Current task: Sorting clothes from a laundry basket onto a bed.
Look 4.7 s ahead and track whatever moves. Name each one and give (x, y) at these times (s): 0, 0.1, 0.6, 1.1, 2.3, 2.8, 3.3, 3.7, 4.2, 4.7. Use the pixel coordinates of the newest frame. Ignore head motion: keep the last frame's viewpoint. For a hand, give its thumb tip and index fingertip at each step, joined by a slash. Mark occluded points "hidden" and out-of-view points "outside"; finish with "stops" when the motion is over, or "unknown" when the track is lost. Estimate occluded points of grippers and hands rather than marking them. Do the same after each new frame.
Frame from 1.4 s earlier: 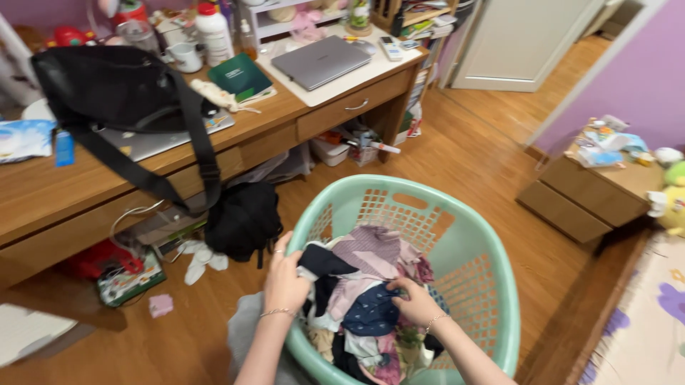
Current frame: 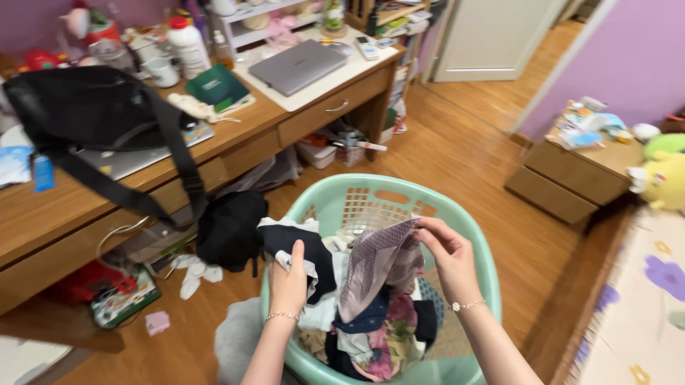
black garment with white trim: (300, 251) (314, 242) (501, 270) outside outside outside hidden hidden hidden hidden
mauve patterned garment: (380, 262) (401, 272) (572, 365) outside outside stops
navy patterned and pale blue garment bunch: (362, 315) (362, 315) (362, 315) (362, 315) (362, 315) (362, 315) (362, 315) (362, 315) (362, 315) (354, 302)
left hand: (300, 242)/(305, 255) (323, 240)/(324, 262) (572, 344)/(555, 335) outside outside (603, 349)/(603, 320) (365, 261)/(363, 241) (308, 266)/(309, 256) (302, 278)/(302, 243) (300, 279)/(301, 247)
right hand: (421, 234)/(415, 223) (443, 240)/(434, 231) (626, 368)/(628, 315) outside outside outside (454, 287)/(442, 281) (371, 278)/(366, 274) (368, 313)/(356, 298) (375, 298)/(364, 278)

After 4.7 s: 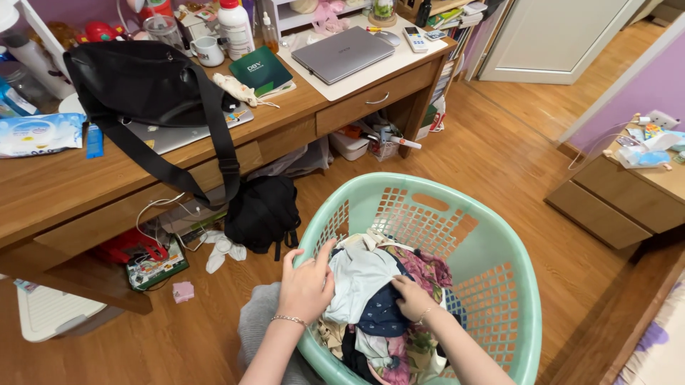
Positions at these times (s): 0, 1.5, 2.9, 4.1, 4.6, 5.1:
navy patterned and pale blue garment bunch: (377, 302) (549, 355) outside outside hidden hidden
left hand: (330, 274)/(334, 242) (532, 324)/(547, 307) outside (683, 377)/(681, 365) (457, 275)/(457, 260) (510, 257)/(503, 234)
right hand: (399, 301)/(390, 278) outside unknown

